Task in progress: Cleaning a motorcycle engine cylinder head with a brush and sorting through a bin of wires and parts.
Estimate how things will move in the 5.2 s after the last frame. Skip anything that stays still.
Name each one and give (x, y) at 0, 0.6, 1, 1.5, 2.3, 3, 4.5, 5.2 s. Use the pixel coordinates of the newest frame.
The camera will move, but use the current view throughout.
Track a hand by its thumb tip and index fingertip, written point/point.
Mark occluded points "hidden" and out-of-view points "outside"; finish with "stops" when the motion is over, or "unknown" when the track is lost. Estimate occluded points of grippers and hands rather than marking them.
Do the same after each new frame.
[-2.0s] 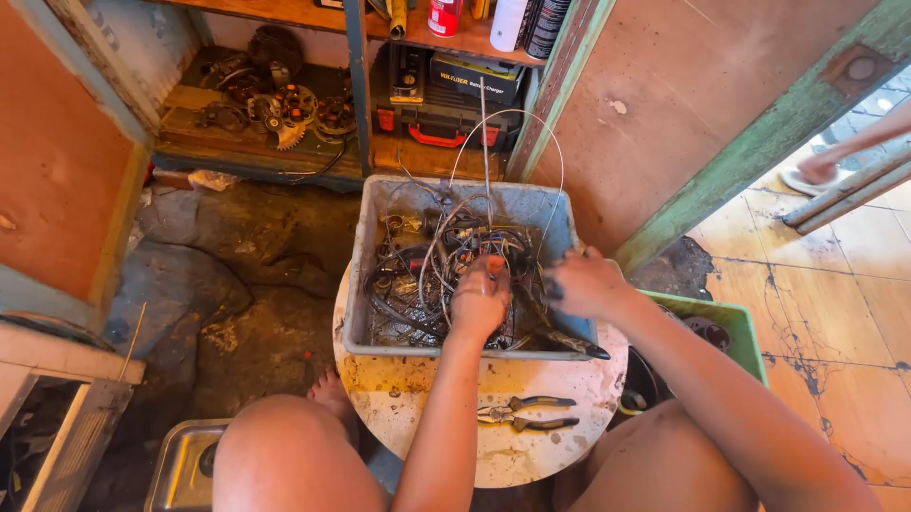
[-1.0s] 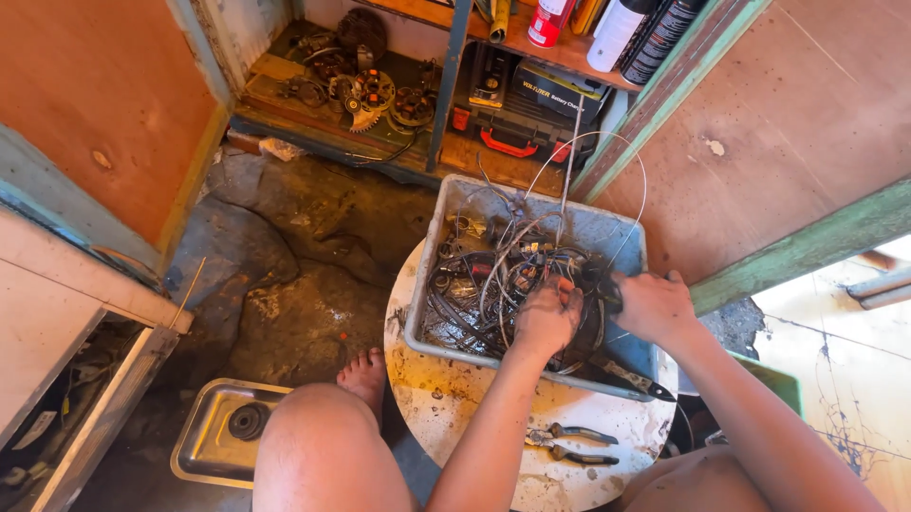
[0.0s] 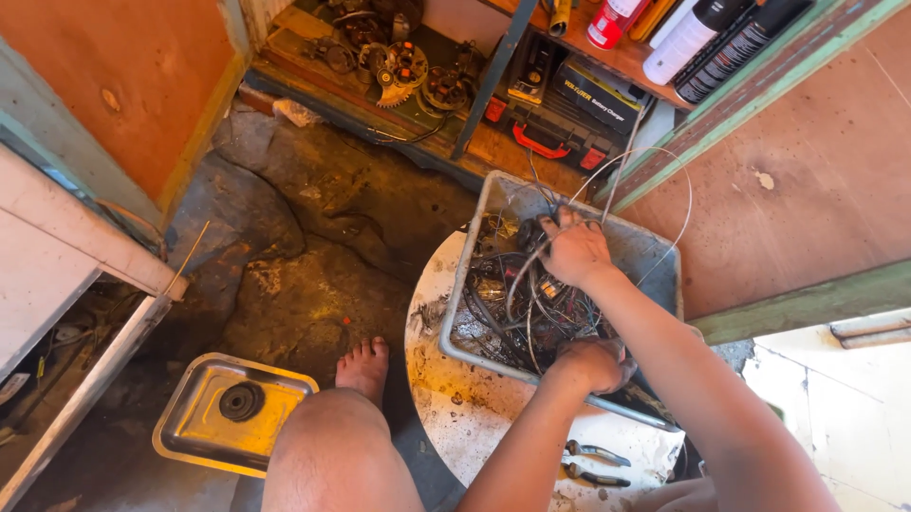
black rubber handlebar grip: (584, 279) (588, 266) (591, 259) (649, 292) (610, 318) (604, 307) (591, 309) (611, 303)
paintbrush with black handle: (663, 406) (663, 406) (663, 406) (663, 406) (663, 406) (672, 396) (718, 349) (774, 335)
tangled bundle of wires and cables: (544, 294) (536, 292) (550, 299) (589, 306) (663, 311) (642, 298) stops
left hand: (625, 364)/(617, 360) (609, 366)/(597, 354) (622, 359)/(609, 347) (655, 319)/(652, 286) (583, 275)/(581, 313) (585, 279)/(590, 271) (576, 276)/(587, 292) (576, 273)/(599, 290)
right hand: (536, 255)/(540, 223) (519, 243)/(536, 234) (578, 269)/(599, 260) (689, 327)/(681, 309) (696, 359)/(701, 348) (712, 430)/(683, 398) (724, 351)/(719, 347) (778, 343)/(770, 325)

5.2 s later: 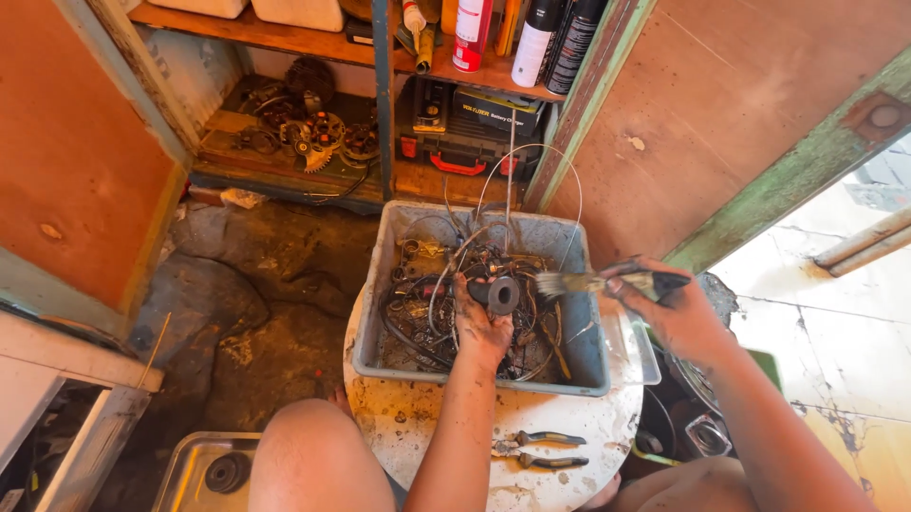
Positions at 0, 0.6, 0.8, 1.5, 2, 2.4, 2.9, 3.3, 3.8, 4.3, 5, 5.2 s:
black rubber handlebar grip: (494, 293) (489, 297) (489, 295) (491, 297) (490, 296) (502, 300) (533, 310) (528, 309) (534, 307) (542, 297) stops
paintbrush with black handle: (612, 283) (570, 297) (569, 295) (570, 285) (566, 295) (599, 285) (592, 286) (593, 289) (601, 306) (634, 276) (623, 281) (619, 286)
left hand: (457, 274)/(480, 284) (456, 278)/(478, 284) (455, 281)/(478, 285) (454, 280)/(477, 287) (453, 279)/(477, 285) (465, 274)/(506, 280) (502, 269)/(546, 296) (497, 271)/(540, 295) (501, 267)/(542, 287) (571, 300)/(553, 276) (557, 291)/(545, 286) (556, 292)/(545, 292)
right hand: (603, 289)/(600, 275) (563, 295)/(557, 293) (564, 296)/(560, 294) (565, 288)/(558, 283) (564, 298)/(563, 292) (584, 287)/(585, 286) (586, 291)/(581, 289) (585, 297)/(582, 287) (591, 303)/(593, 303) (622, 264)/(623, 279) (620, 278)/(623, 278) (606, 278)/(611, 287)

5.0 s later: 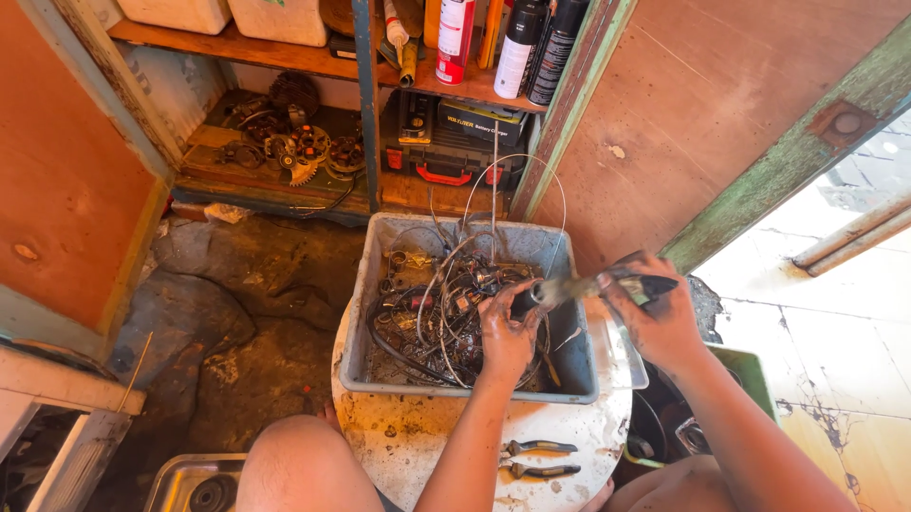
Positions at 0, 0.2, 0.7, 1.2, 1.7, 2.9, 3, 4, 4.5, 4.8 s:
black rubber handlebar grip: (525, 302) (525, 304) (530, 337) (522, 323) (493, 296) (495, 355) stops
paintbrush with black handle: (604, 287) (599, 293) (596, 293) (585, 314) (613, 269) (587, 326) stops
small boxy metal engine part: hidden hidden hidden hidden hidden (792, 440) (792, 440) (703, 432) (735, 441) (744, 389)
left hand: (541, 299)/(529, 295) (540, 300)/(530, 300) (519, 284)/(528, 285) (501, 274)/(523, 280) (505, 281)/(494, 270) (722, 423)/(716, 415) (736, 458)/(730, 451) (683, 445)/(682, 437) (673, 433)/(671, 426) (676, 433)/(673, 426)
right hand: (601, 285)/(603, 285) (586, 285)/(591, 294) (590, 288)/(590, 294) (563, 308)/(567, 319) (605, 268)/(606, 268) (750, 342)/(767, 316) (771, 374)/(779, 358) (690, 457)/(694, 433) (732, 469)/(748, 461) (729, 400)/(758, 395)

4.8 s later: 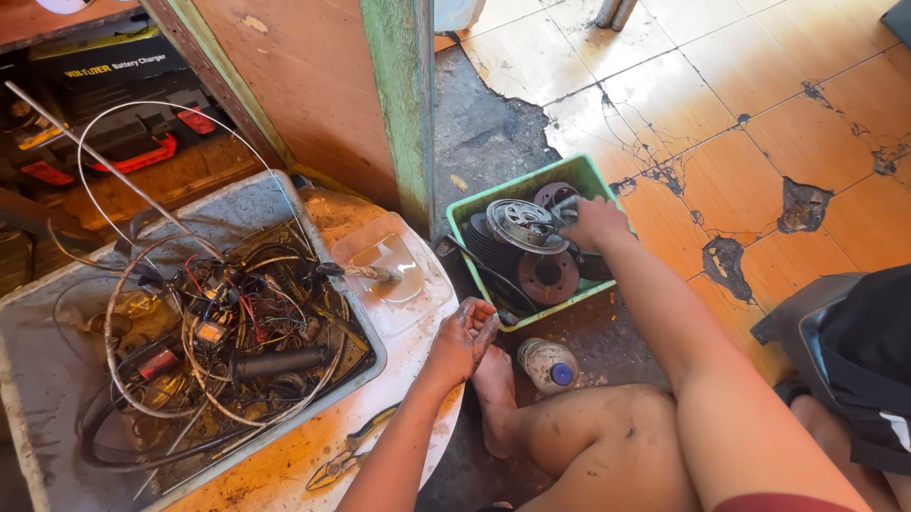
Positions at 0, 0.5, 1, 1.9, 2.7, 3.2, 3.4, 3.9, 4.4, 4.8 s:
rusty finned engine cylinder: (548, 274) (548, 274) (548, 274) (551, 267) (540, 265) (538, 263) (527, 273) (452, 371) outside outside
small boxy metal engine part: (567, 212) (552, 191) (538, 186) stops
left hand: (496, 322)/(494, 314) (497, 327)/(494, 319) (494, 327)/(493, 321) (498, 325)/(497, 319) (523, 320)/(517, 317) (537, 300)/(518, 283) (524, 266)/(517, 281) (486, 283)/(501, 261) (161, 334)/(240, 287) (171, 449)/(195, 407)
right hand: (556, 234)/(581, 210) (584, 221)/(587, 196) (634, 262)/(631, 235) (540, 312)/(542, 276) (537, 296)/(547, 274) (537, 285)/(553, 268) (538, 281)/(555, 266) (500, 299)/(535, 261) (182, 312)/(244, 309) (52, 381)/(108, 358)

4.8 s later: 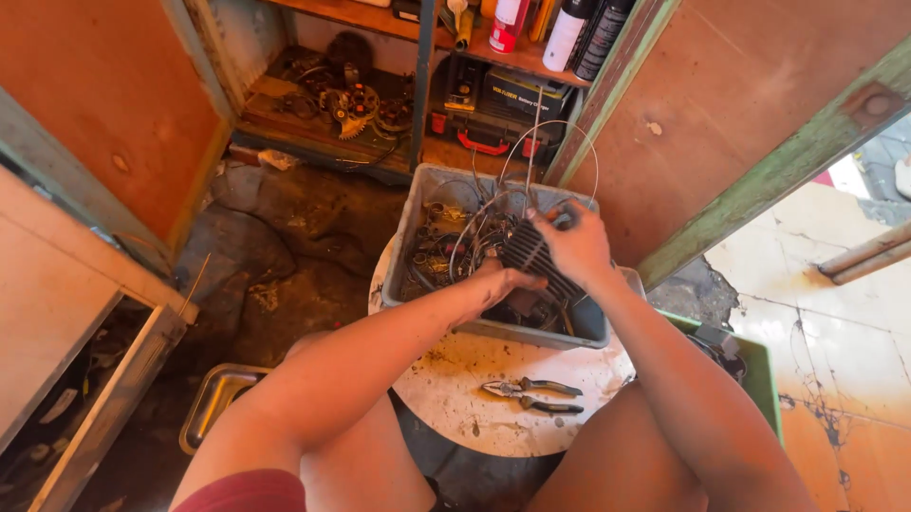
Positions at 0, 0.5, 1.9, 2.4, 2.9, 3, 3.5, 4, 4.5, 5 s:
paintbrush with black handle: hidden hidden (573, 248) (588, 226) (582, 234) (568, 251) (642, 239) (622, 271) (587, 255) (563, 250)
rusty finned engine cylinder: (545, 256) (525, 234) (543, 242) (543, 234) (547, 230) (544, 231) (547, 225) (535, 226) (530, 226) (525, 229)
left hand: (561, 280)/(536, 278) (514, 294)/(506, 231) (506, 291)/(527, 238) (505, 291)/(527, 239) (507, 291)/(527, 237) (507, 289)/(526, 236) (519, 309)/(523, 277) (495, 317)/(504, 281) stops
right hand: (526, 215)/(542, 224) (519, 226)/(523, 229) (573, 240)/(572, 248) (584, 213)/(580, 224) (581, 226)/(570, 232) (561, 239)/(559, 235) (636, 234)/(642, 234) (626, 269)/(624, 269) (581, 232)/(578, 239) (556, 244)/(548, 235)

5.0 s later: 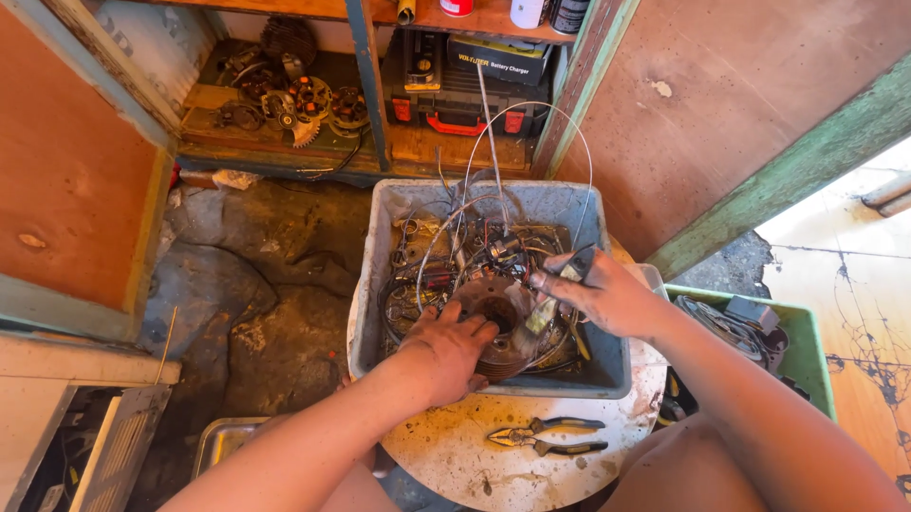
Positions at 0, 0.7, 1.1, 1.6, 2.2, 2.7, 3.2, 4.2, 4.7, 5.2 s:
paintbrush with black handle: (558, 293) (540, 259) (541, 248) (591, 247) (654, 283) (654, 252) (532, 312) (648, 243) (662, 249) (521, 286)
left hand: (485, 380)/(491, 332) (485, 380)/(489, 330) (487, 380)/(490, 331) (485, 385)/(489, 332) (500, 370)/(493, 332) (473, 394)/(484, 323) (465, 383)/(477, 316) (471, 377)/(473, 276) (475, 384)/(462, 280) (468, 384)/(449, 296)
right hand: (547, 289)/(536, 277) (548, 248)/(545, 259) (531, 249)/(531, 253) (578, 244)/(582, 238) (657, 266)/(659, 272) (664, 230)/(652, 244) (528, 310)/(526, 316) (635, 225)/(651, 248) (644, 245)/(646, 246) (513, 297)/(506, 291)

